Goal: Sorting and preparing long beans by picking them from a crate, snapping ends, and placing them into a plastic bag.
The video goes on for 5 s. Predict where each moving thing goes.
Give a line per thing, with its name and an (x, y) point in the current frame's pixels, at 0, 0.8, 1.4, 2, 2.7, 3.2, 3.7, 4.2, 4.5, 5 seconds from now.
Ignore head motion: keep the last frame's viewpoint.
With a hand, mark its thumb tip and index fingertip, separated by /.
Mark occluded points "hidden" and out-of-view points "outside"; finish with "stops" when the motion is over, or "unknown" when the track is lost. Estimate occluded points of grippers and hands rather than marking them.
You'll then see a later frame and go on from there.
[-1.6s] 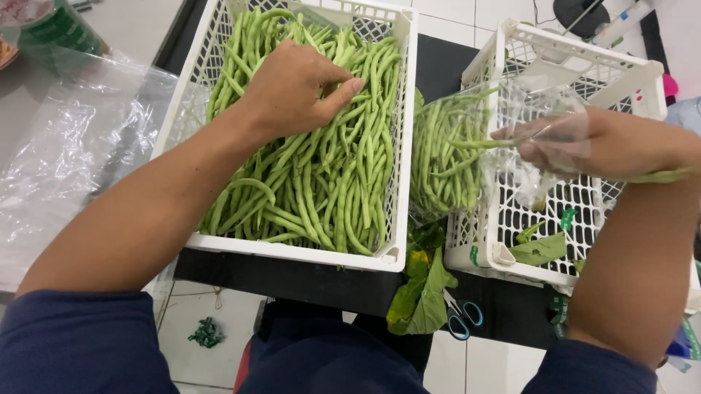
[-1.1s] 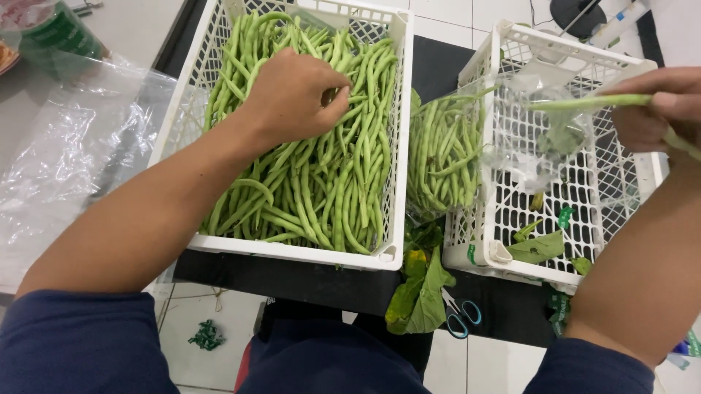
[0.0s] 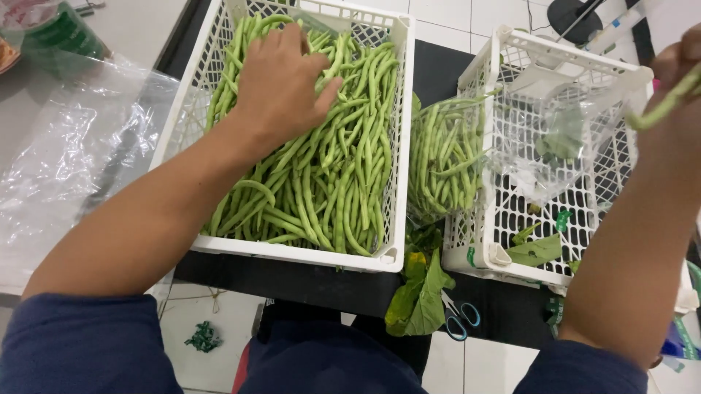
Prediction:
pair of green beans: (670, 101) (475, 82) (507, 86) (396, 77) (360, 69) (342, 65) (333, 66) (328, 75) (332, 85) hidden
left hand: (343, 81)/(322, 71) (408, 173)/(422, 151) (388, 151)/(393, 151) (393, 122)/(393, 103) (364, 87)/(373, 84) (344, 71)/(351, 66) (337, 67)/(343, 70) (333, 75)/(330, 90) (333, 85)/(336, 93) (360, 113)/(346, 78)
right hand: outside/(693, 43) (425, 171)/(426, 128) (450, 135)/(438, 84) (404, 136)/(414, 118) (482, 105)/(474, 125) (461, 149)/(453, 139) (477, 160)/(448, 139) (467, 163)/(448, 151) (453, 171)/(447, 142) (462, 170)/(445, 149)

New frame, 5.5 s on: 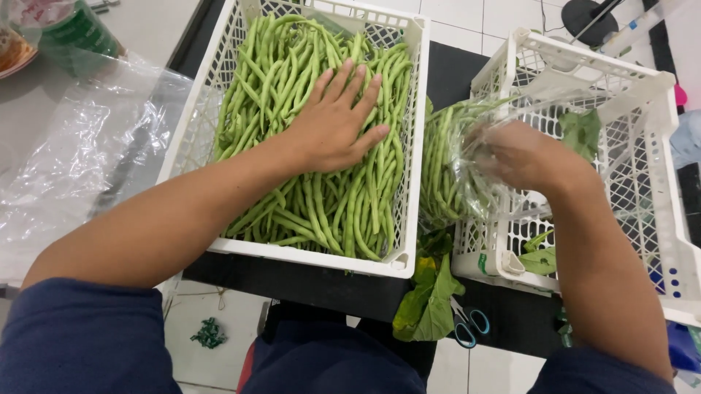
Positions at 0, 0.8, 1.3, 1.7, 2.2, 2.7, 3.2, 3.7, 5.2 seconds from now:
small bunch of green beans: hidden hidden (485, 147) (538, 147) (586, 92) (651, 16) (433, 152) (437, 143) hidden
left hand: (390, 126)/(380, 75) (401, 158)/(394, 104) (401, 149)/(400, 93) (399, 143)/(398, 90) (399, 137)/(397, 86) (408, 152)/(415, 103) (427, 176)/(448, 139) (419, 183)/(434, 144) (349, 102)/(361, 88)
right hand: (470, 164)/(467, 162) (495, 154)/(478, 144) (519, 151)/(509, 147) (575, 136)/(565, 132) unknown

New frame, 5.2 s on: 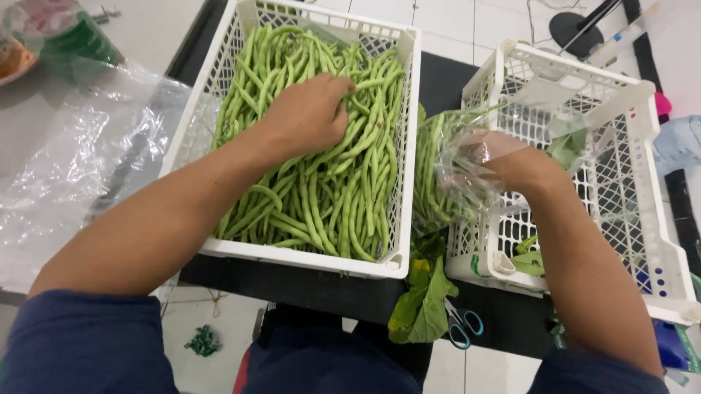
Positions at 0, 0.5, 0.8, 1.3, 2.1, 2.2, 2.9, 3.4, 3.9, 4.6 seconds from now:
small bunch of green beans: hidden hidden hidden hidden hidden hidden (471, 160) (499, 138) (473, 135) (422, 128)
left hand: (343, 109)/(355, 95) (336, 114)/(365, 50) (343, 111)/(371, 71) (338, 110)/(359, 68) (296, 98)/(324, 67) (289, 97)/(321, 40) (327, 93)/(345, 48) (360, 99)/(376, 69) (372, 111)/(394, 89) (408, 179)/(421, 146)
right hand: (460, 164)/(457, 171) (440, 175)/(448, 175) (449, 181)/(440, 118) (451, 155)/(459, 145) (451, 170)/(460, 176) (459, 171)/(453, 168) (476, 167)/(468, 171) (504, 150)/(502, 144) (656, 67)/(632, 82) (421, 128)/(422, 107)

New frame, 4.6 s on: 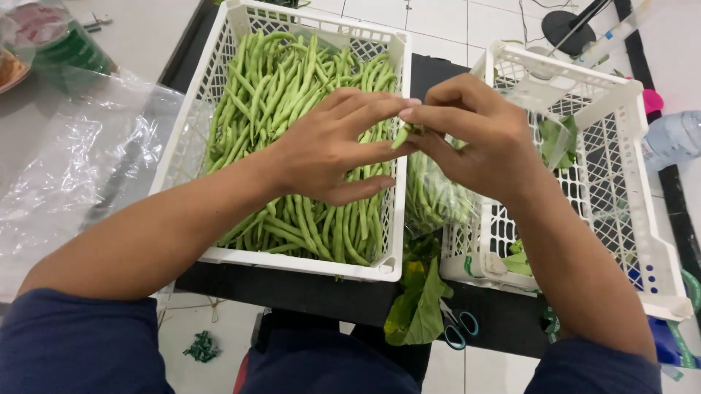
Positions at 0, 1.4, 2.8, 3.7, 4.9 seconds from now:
small bunch of green beans: (407, 132) (350, 81) hidden hidden hidden
left hand: (396, 182)/(408, 149) (362, 97)/(335, 135) (342, 122)/(358, 108) (331, 118)/(345, 90) (330, 111)/(343, 83)
right hand: (407, 132)/(407, 112) (440, 169)/(447, 174) (422, 171)/(440, 129) (424, 155)/(432, 146) (456, 158)/(454, 151)

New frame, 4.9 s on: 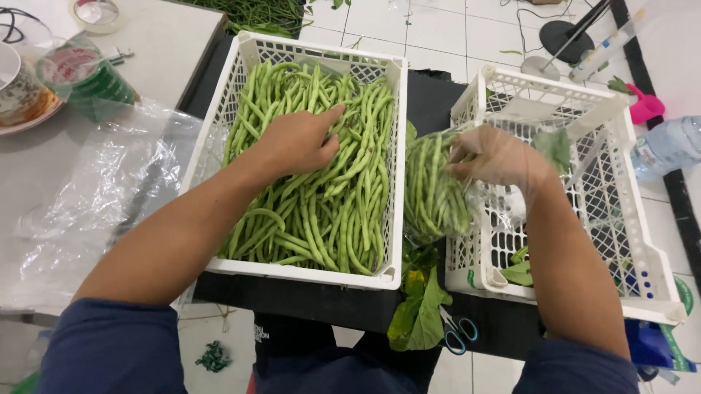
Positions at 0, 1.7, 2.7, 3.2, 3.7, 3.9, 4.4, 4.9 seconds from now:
left hand: (333, 137)/(344, 111) (360, 128)/(363, 93) (276, 165)/(263, 182) (268, 182)/(257, 193) (273, 174)/(244, 168) (310, 147)/(283, 134) (374, 141)/(368, 138) (372, 140)/(367, 142)

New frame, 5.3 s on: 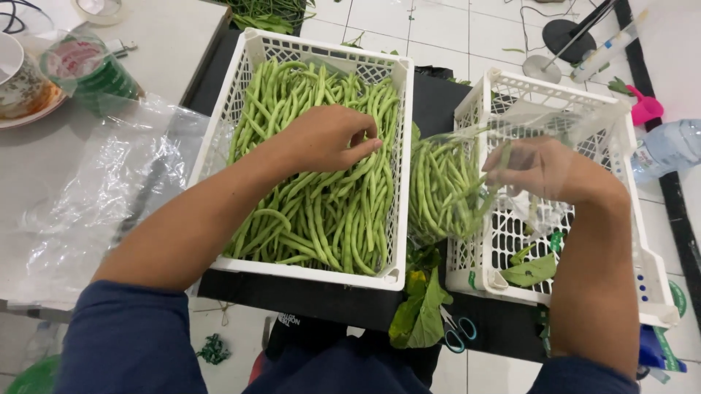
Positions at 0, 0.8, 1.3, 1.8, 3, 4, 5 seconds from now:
pair of green beans: (491, 182) (651, 86) (468, 121) (424, 137) (407, 139) (372, 171) hidden
left hand: (379, 149)/(370, 149) (381, 143)/(378, 147) (397, 183)/(403, 158) (400, 157)/(400, 141) (399, 162)/(398, 173) (369, 198)/(357, 196) (368, 185)/(376, 169)
right hand: (490, 178)/(489, 180) (636, 105)/(641, 115) (472, 127)/(478, 109) (419, 146)/(423, 128) (406, 148)/(413, 115) (450, 194)/(443, 171) (436, 182)/(454, 187)

